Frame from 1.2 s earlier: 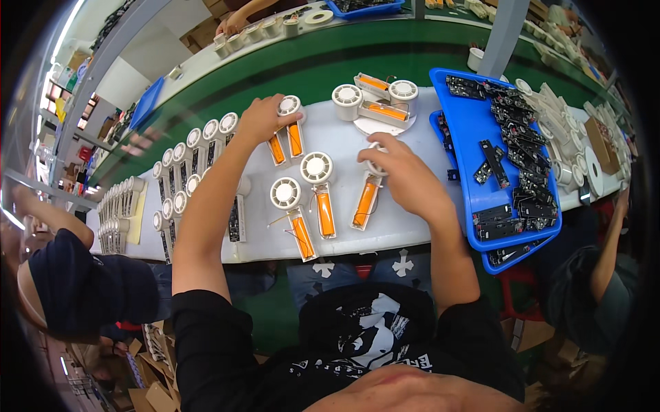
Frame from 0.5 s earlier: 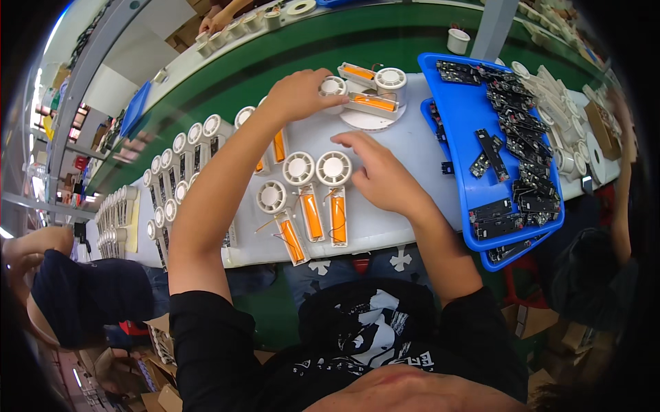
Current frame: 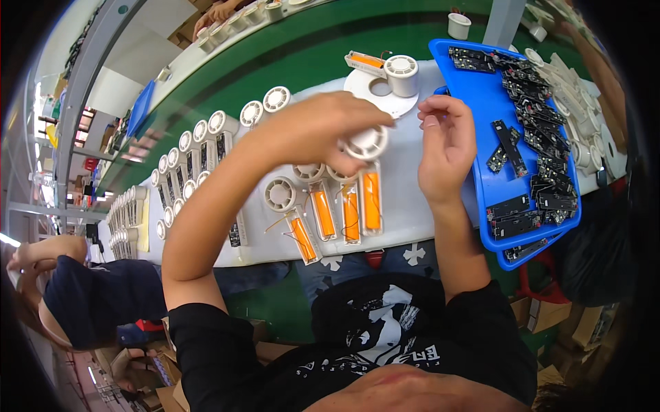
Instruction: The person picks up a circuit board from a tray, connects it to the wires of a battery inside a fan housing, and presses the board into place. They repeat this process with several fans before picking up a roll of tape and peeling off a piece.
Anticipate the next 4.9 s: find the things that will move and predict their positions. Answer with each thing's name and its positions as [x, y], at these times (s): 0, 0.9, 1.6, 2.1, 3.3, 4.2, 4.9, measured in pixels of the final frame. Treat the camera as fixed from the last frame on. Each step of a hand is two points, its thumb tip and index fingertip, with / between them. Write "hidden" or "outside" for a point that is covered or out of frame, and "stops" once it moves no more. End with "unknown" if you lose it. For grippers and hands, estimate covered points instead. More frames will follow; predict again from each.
white handheld fan with orange battery: [369, 174] [382, 182] stops
white handheld fan with orange battery: [385, 70] [382, 48] [413, 163] stops
roll of white foam tape: [379, 94] [379, 94] [368, 88] [368, 71] [237, 246] [246, 250] [250, 248]
left hand: [362, 158]/[389, 119] [391, 58]/[393, 27] [432, 116]/[400, 101] [381, 104]/[379, 57] [245, 271]/[238, 212] [242, 272]/[239, 221] [247, 270]/[244, 218]
right hand: [428, 116]/[433, 102] [412, 128]/[407, 126] [412, 263]/[409, 269] [398, 230]/[392, 229] [275, 280]/[241, 276] [319, 251]/[306, 231] [317, 243]/[294, 231]

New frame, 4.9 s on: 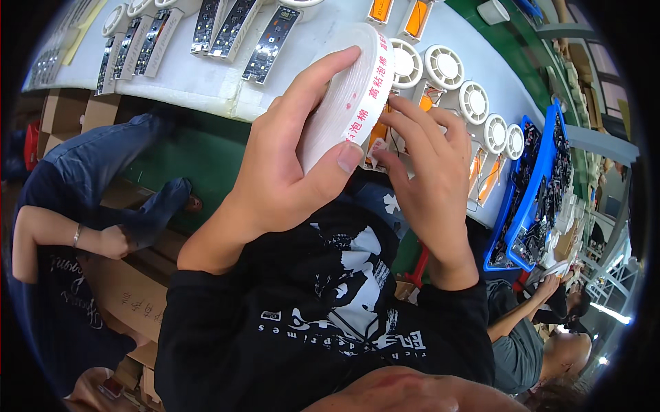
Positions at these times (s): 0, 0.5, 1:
roll of white foam tape: [345, 102] [358, 94] [386, 80]
left hand: [366, 148]/[343, 50] [376, 173]/[383, 57] [402, 149]/[413, 45]
right hand: [386, 149]/[387, 120] [428, 161]/[438, 138] [424, 152]/[466, 107]

